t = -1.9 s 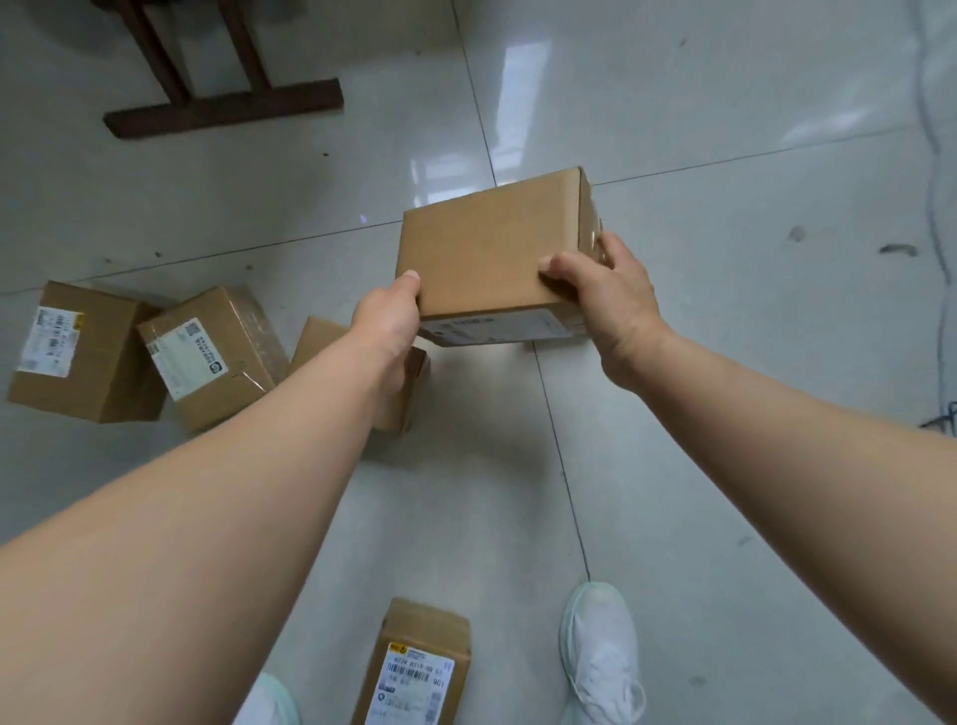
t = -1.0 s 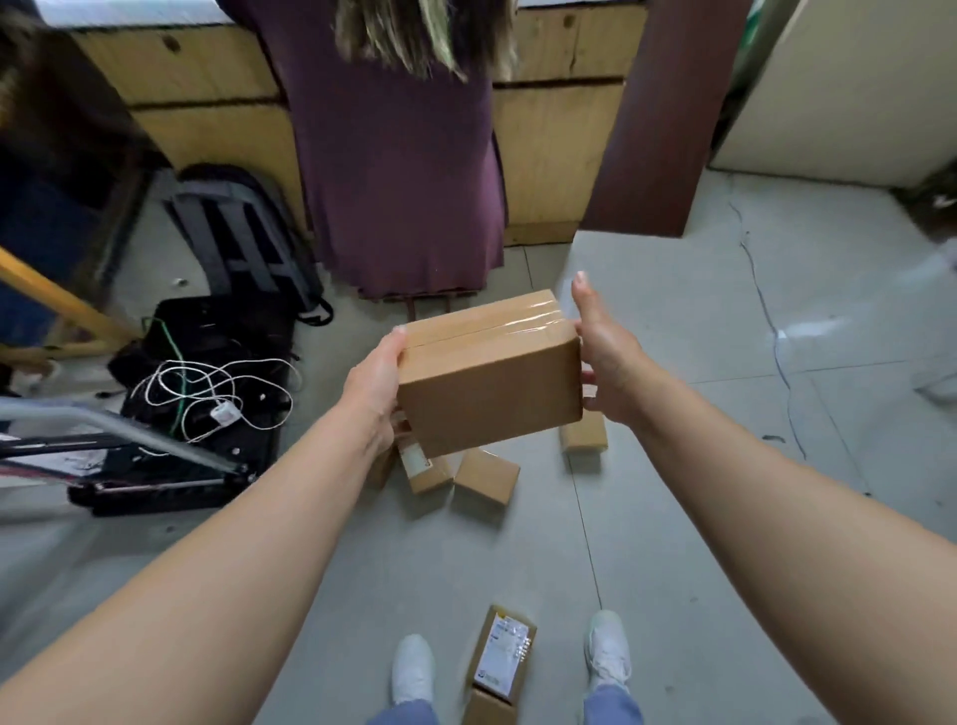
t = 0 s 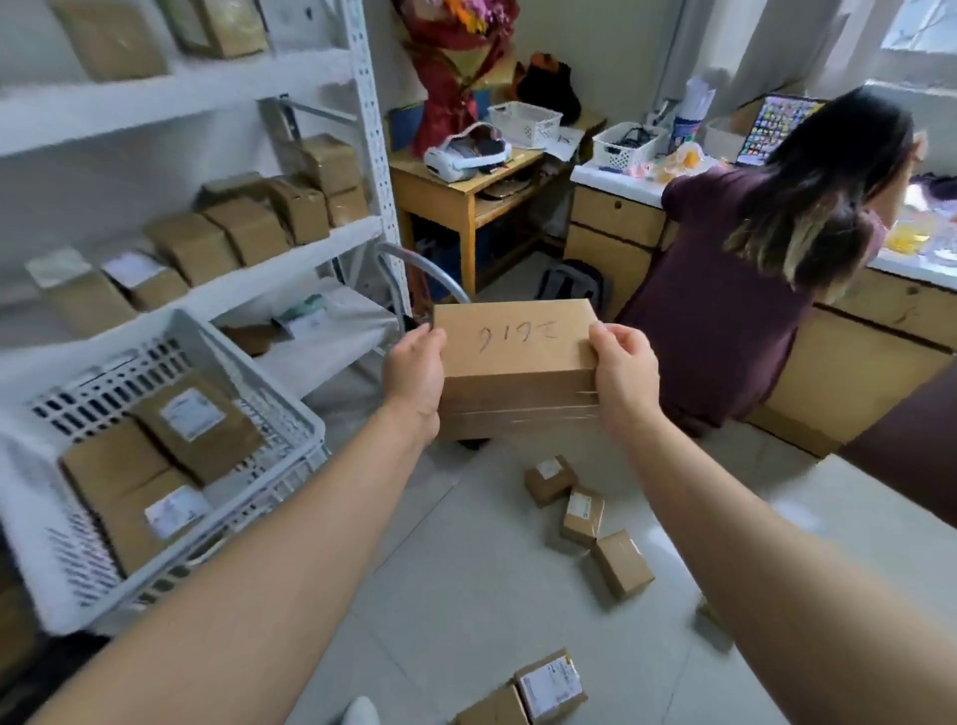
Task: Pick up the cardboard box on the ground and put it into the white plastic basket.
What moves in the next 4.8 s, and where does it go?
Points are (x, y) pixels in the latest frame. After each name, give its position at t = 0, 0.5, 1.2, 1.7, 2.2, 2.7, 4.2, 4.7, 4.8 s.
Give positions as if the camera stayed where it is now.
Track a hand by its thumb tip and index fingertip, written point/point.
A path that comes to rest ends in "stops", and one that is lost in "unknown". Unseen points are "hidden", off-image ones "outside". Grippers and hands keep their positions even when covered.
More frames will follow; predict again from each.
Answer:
cardboard box marked 2616: (517, 363) outside outside outside outside outside hidden hidden hidden
left hand: (438, 331)/(454, 330) outside outside outside outside outside (519, 450)/(536, 472) (633, 304)/(646, 322) (634, 293)/(647, 311)
right hand: (600, 320)/(596, 326) (81, 348)/(63, 337) outside outside outside outside (703, 534)/(688, 533) (766, 373)/(747, 380) (759, 366)/(743, 378)

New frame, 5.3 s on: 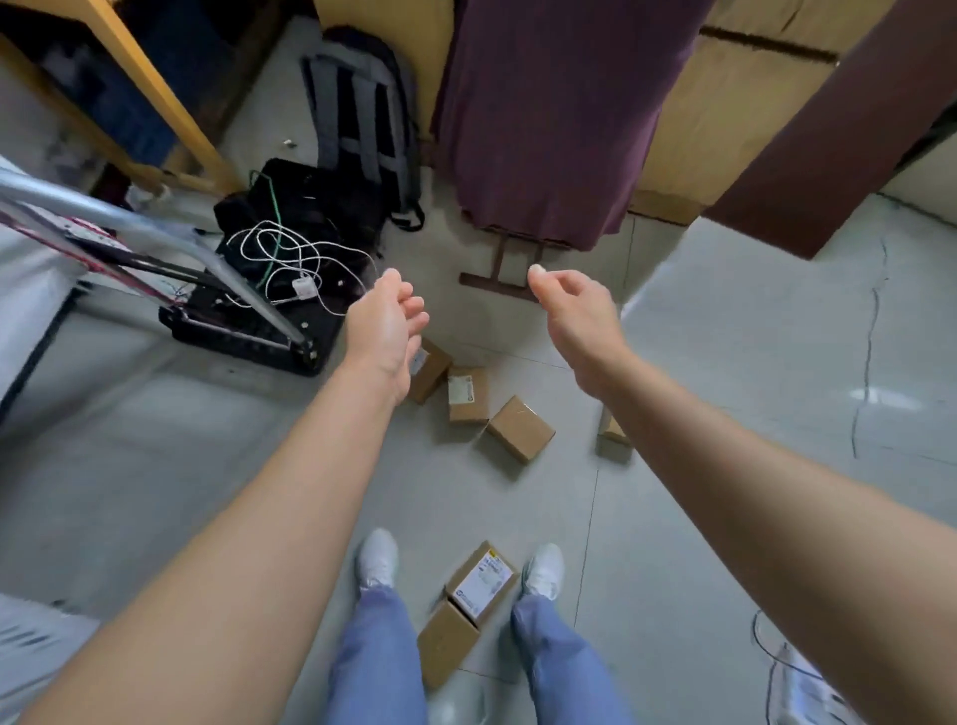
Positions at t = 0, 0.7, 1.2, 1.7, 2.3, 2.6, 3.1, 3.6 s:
cardboard box with wraparound white and yellow label: (426, 369) (426, 369) (418, 369) (393, 353) (280, 256) (148, 329) outside hidden
left hand: (397, 276)/(421, 290) (391, 371)/(394, 376) (396, 370)/(405, 370) (347, 340)/(358, 349) (133, 200)/(181, 231) outside/(9, 289) unknown
right hand: (533, 260)/(528, 275) (430, 347)/(444, 341) (422, 353)/(433, 356) (402, 329)/(420, 341) (298, 180)/(338, 214) (127, 165)/(212, 261) unknown

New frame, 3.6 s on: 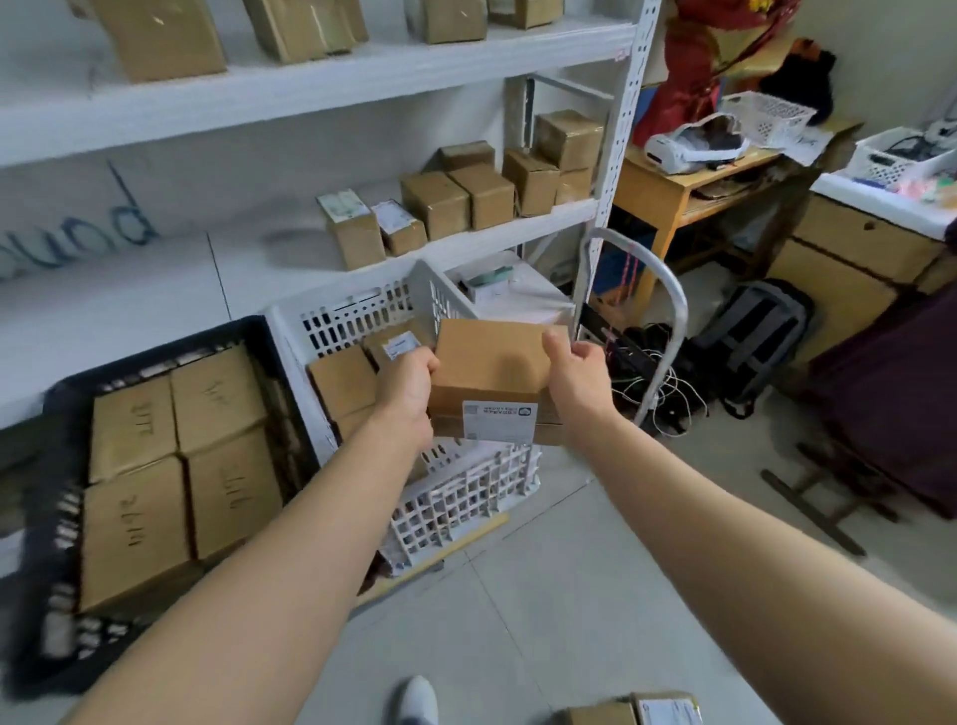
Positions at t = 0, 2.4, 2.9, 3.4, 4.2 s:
cardboard box with wraparound white and yellow label: (495, 381) (432, 413) stops
left hand: (440, 370)/(428, 367) (386, 346)/(391, 351) (410, 267)/(416, 272) (612, 375)/(620, 391) (903, 602)/(930, 638)
right hand: (554, 331)/(564, 346) (444, 356)/(444, 359) (449, 279)/(443, 306) (674, 405)/(654, 416) outside

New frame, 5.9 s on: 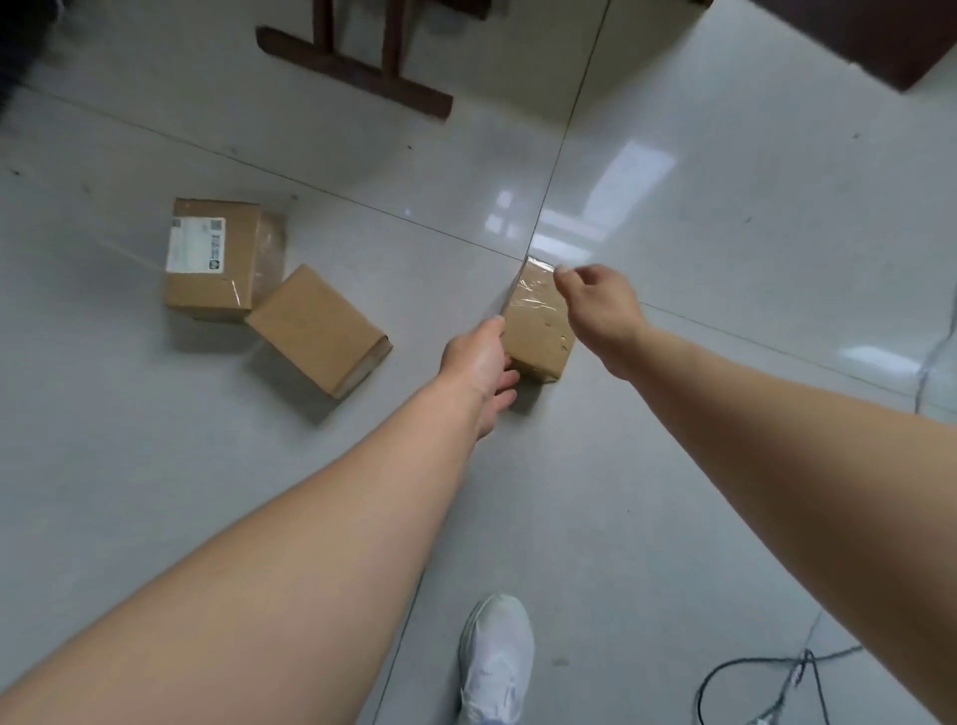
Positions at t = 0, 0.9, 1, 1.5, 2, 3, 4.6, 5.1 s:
dented cardboard box with clear tape: (538, 321) (504, 348) (499, 329) hidden hidden hidden hidden hidden
left hand: (505, 324)/(505, 342) (467, 333)/(482, 355) (450, 302)/(467, 327) unknown
right hand: (562, 267)/(556, 297) (550, 296)/(561, 318) (556, 274)/(563, 304) unknown

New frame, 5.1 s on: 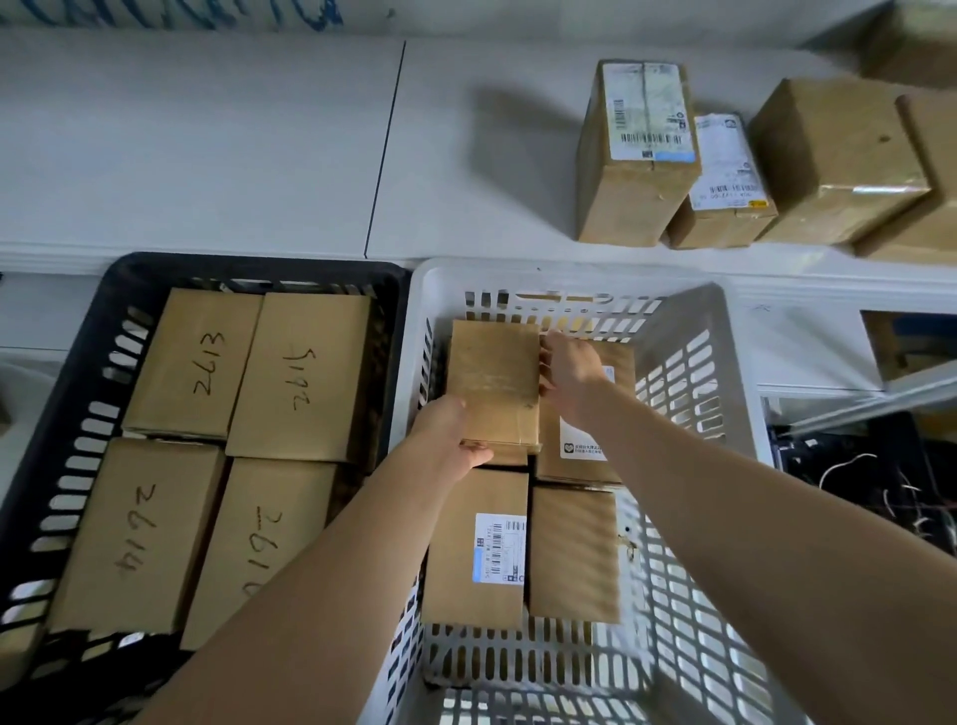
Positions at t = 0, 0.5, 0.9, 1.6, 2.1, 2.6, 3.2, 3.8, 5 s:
dented cardboard box with clear tape: (493, 387) (490, 407) stops
left hand: (475, 412)/(466, 403) (464, 364)/(467, 376) (501, 358)/(528, 374) unknown
right hand: (549, 341)/(528, 354) (575, 310)/(556, 337) (662, 384)/(609, 390) unknown

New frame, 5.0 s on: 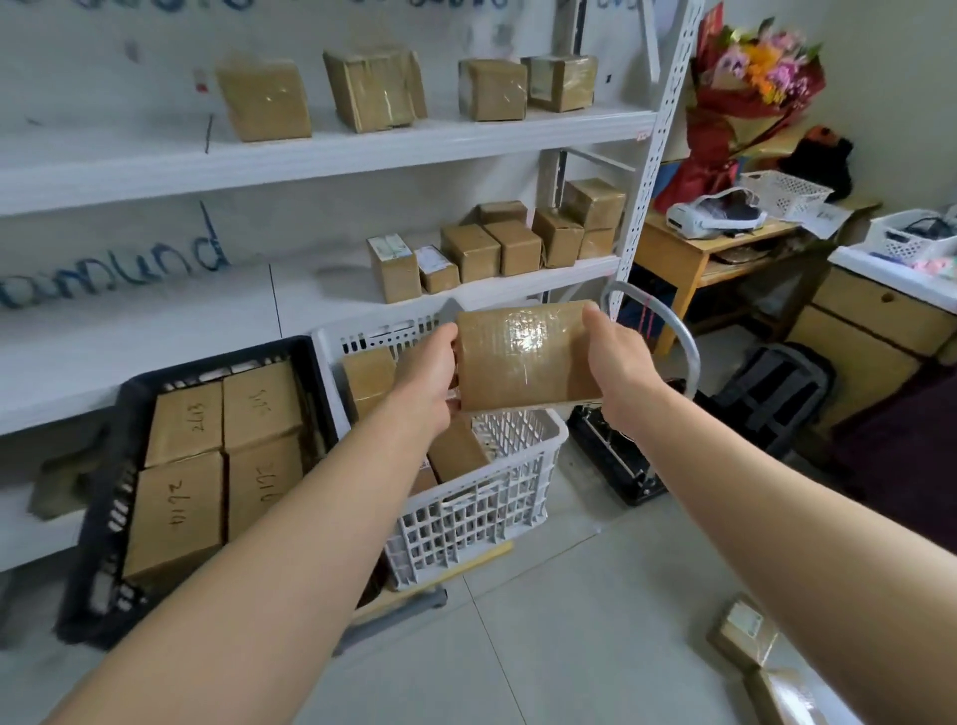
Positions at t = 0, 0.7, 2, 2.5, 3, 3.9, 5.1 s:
plain cardboard box with a dark spot: (525, 356) (412, 368) (390, 406) (390, 374) (390, 374) hidden hidden
left hand: (461, 331)/(474, 338) (378, 364)/(383, 376) unknown
right hand: (592, 305)/(583, 334) (437, 317)/(440, 340) (402, 375)/(400, 385) (421, 296)/(419, 314) (604, 305)/(581, 325) (894, 691)/(856, 708) outside

